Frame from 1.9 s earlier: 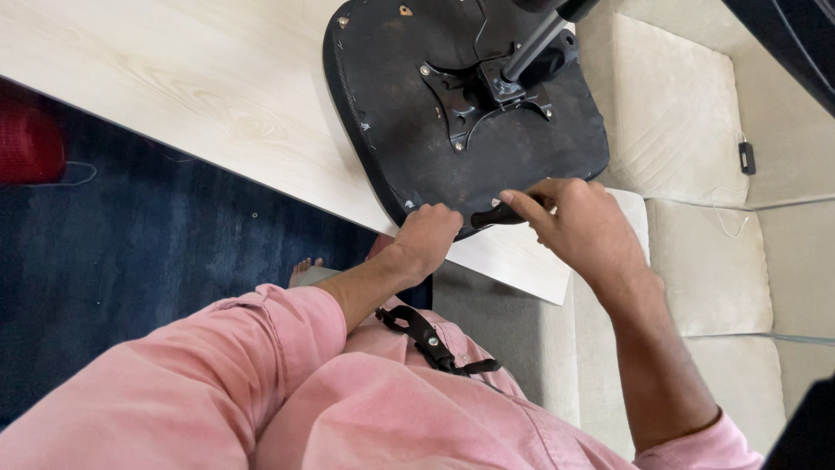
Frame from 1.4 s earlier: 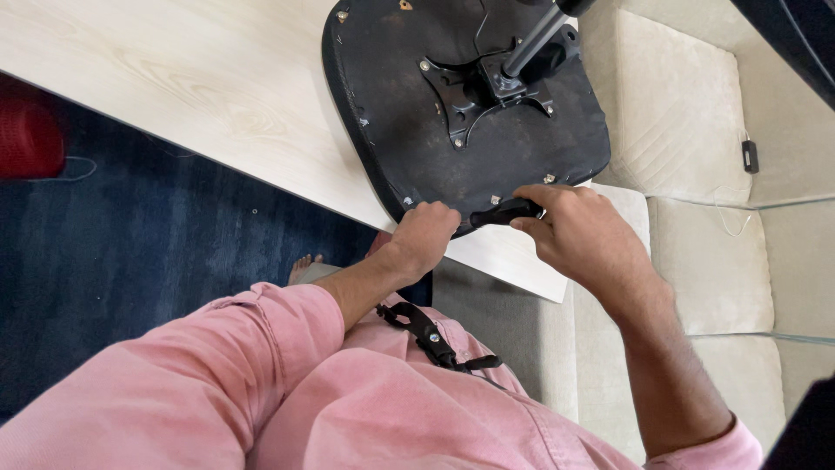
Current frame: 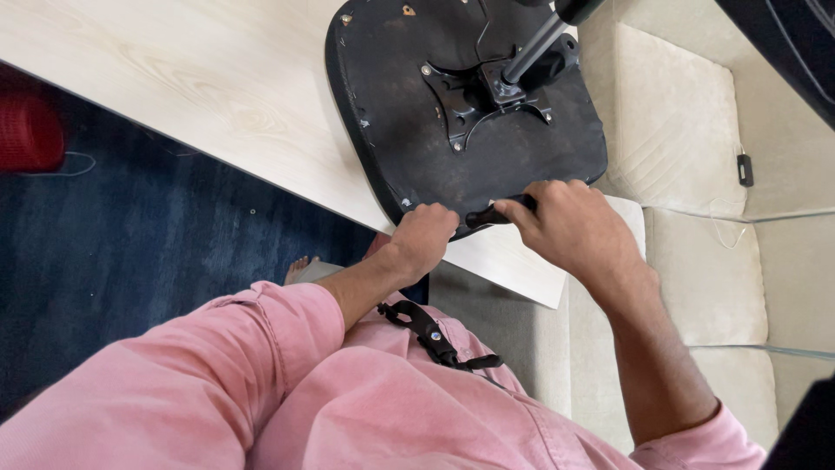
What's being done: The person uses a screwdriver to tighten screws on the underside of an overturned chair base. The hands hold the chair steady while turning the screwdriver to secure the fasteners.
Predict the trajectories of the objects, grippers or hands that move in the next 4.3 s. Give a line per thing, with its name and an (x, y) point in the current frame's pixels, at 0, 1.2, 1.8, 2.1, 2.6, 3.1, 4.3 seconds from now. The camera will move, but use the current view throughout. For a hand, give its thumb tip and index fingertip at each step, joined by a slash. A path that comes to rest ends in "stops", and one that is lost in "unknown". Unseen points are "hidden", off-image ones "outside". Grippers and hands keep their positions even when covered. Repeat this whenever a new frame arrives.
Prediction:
left hand: (447, 229)/(446, 230) (445, 229)/(447, 230) (468, 232)/(461, 226) (456, 232)/(454, 231) (459, 235)/(451, 234) (455, 232)/(454, 234) (463, 236)/(452, 233)
right hand: (497, 203)/(529, 216) (501, 192)/(540, 230) (536, 208)/(497, 204) (539, 213)/(519, 191) (523, 183)/(555, 212) (521, 213)/(541, 209) (508, 198)/(550, 221)

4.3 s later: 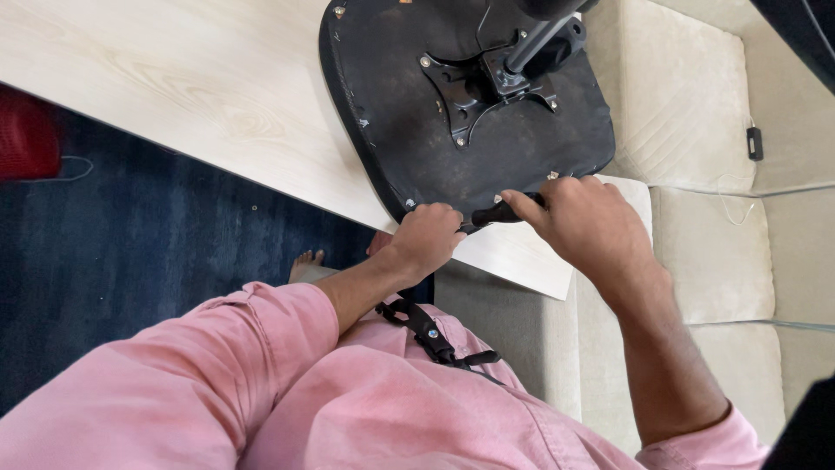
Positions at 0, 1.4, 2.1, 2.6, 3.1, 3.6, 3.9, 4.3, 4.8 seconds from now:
black-handled screwdriver: (501, 211) (503, 211) (497, 213) (509, 211) (510, 212) (508, 213) (515, 208) (511, 225) (510, 213)
left hand: (463, 234)/(453, 231) (457, 228)/(452, 229) (462, 231)/(453, 233) (458, 224)/(458, 225) (466, 232)/(450, 234) (466, 235)/(456, 230) (469, 237)/(455, 233) (512, 254)/(499, 211) (510, 237)/(499, 215)
right hand: (506, 198)/(550, 220) (512, 203)/(533, 215) (499, 191)/(536, 239) (530, 219)/(519, 190) (522, 180)/(557, 228) (515, 198)/(545, 226) (543, 214)/(523, 190) (523, 199)/(544, 231) (520, 223)/(529, 203)

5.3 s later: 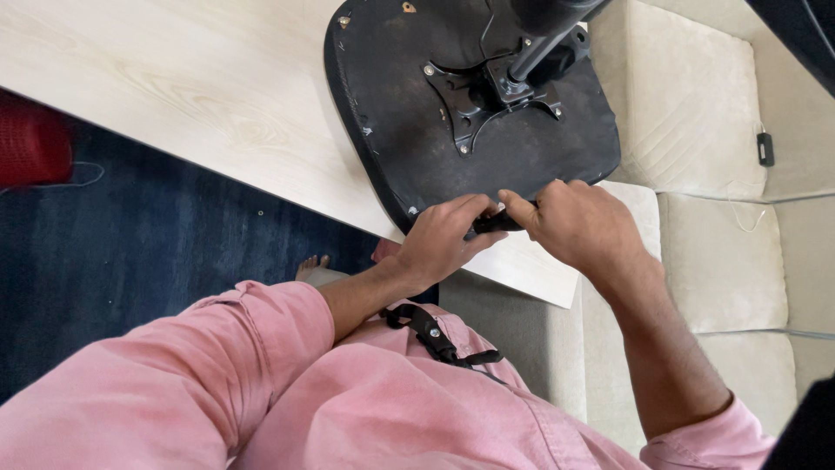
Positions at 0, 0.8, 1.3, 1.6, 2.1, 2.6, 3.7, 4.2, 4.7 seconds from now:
black-handled screwdriver: (501, 221) (504, 215) (500, 221) (511, 213) (503, 212) (509, 211) (510, 227) (519, 218) (516, 202)
left hand: (504, 238)/(491, 214) (498, 234)/(490, 211) (510, 237)/(497, 213) (508, 235)/(505, 207) (506, 234)/(496, 217) (505, 239)/(489, 214) (505, 237)/(523, 215) (526, 232)/(522, 213) (531, 218)/(520, 200)
right hand: (505, 199)/(548, 239) (514, 192)/(548, 235) (512, 202)/(534, 219) (510, 223)/(515, 187) (498, 206)/(521, 209) (517, 220)/(509, 186) (515, 237)/(498, 210) (522, 229)/(520, 204) (523, 208)/(527, 180)

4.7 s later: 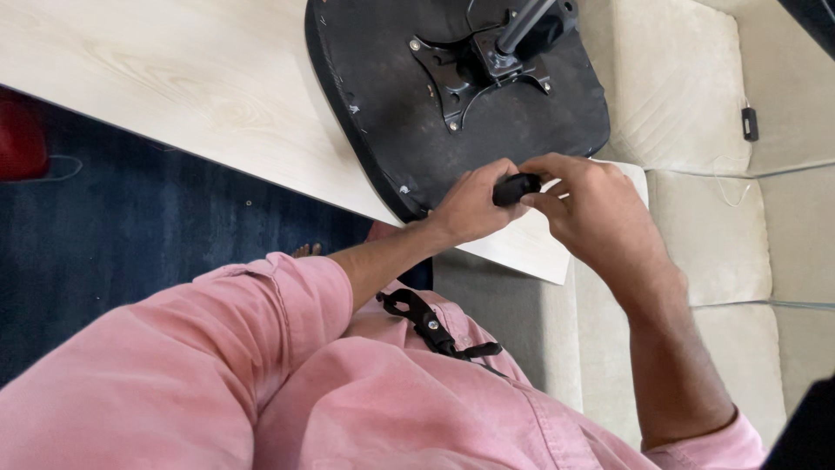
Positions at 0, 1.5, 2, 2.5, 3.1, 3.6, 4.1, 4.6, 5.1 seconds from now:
left hand: (528, 206)/(517, 188) (512, 213)/(515, 175) (510, 221)/(507, 188) (502, 214)/(497, 191) (502, 217)/(509, 196) (501, 220)/(503, 205) (503, 229)/(486, 195) (513, 222)/(514, 186) (507, 217)/(503, 190)
right hand: (521, 194)/(524, 166) (514, 200)/(514, 170) (526, 185)/(531, 172) (520, 192)/(537, 182) (522, 198)/(522, 179) (521, 198)/(533, 187) (520, 203)/(536, 191) (514, 201)/(505, 172) (511, 201)/(503, 150)

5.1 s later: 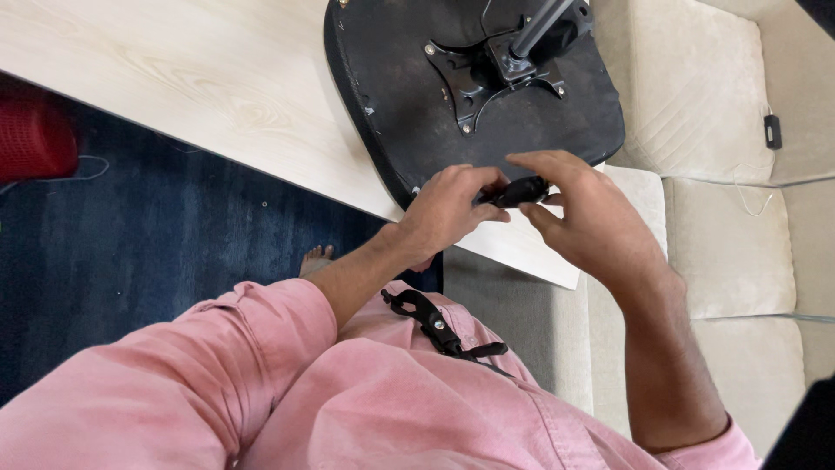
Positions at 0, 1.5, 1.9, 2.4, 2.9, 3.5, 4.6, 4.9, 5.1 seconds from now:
black-handled screwdriver: (517, 192) (513, 197) (515, 198) (517, 196) (519, 199) (518, 193) (522, 206) (538, 202) (534, 209)
left hand: (512, 219)/(508, 191) (513, 217)/(508, 189) (518, 219)/(516, 186) (518, 219)/(517, 188) (518, 221)/(526, 190) (514, 215)/(518, 192) (519, 239)/(500, 201) (529, 233)/(527, 197) (528, 242)/(527, 203)
right hand: (515, 203)/(507, 151) (527, 186)/(546, 188) (531, 191)/(559, 196) (535, 181)/(547, 181) (523, 197)/(541, 183) (518, 206)/(523, 169) (535, 208)/(547, 197) (538, 214)/(547, 181) (560, 232)/(567, 212)

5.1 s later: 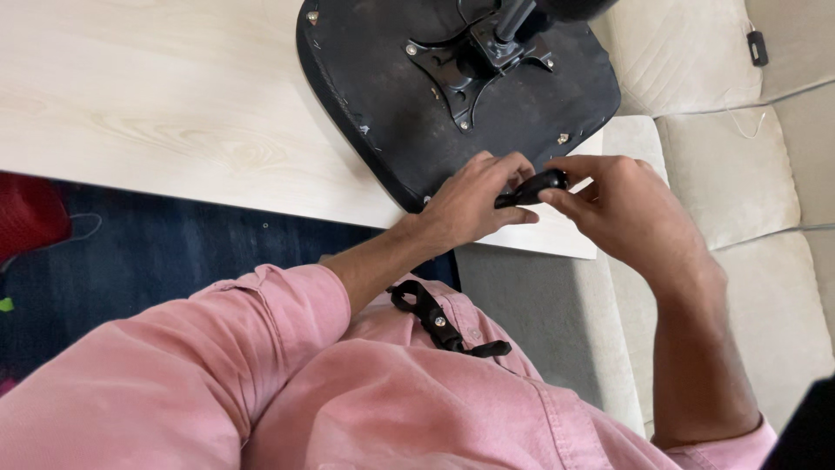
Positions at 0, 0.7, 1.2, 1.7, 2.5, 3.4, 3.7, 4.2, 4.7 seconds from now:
black-handled screwdriver: (532, 188) (536, 204) (518, 182) (509, 170) (514, 170) (520, 169) (510, 175) (519, 178) (510, 175)
left hand: (530, 223)/(523, 182) (528, 231)/(522, 200) (518, 212)/(507, 182) (524, 203)/(504, 161) (517, 200)/(509, 165) (515, 194)/(506, 166) (519, 200)/(500, 169) (515, 203)/(505, 177) (513, 199)/(513, 160)
right hand: (562, 209)/(567, 187) (552, 204)/(570, 185) (540, 194)/(550, 173) (525, 178)/(519, 150) (525, 180)/(515, 149) (520, 177)/(515, 143) (513, 165)/(528, 151) (532, 167)/(554, 155) (506, 185)/(514, 138)

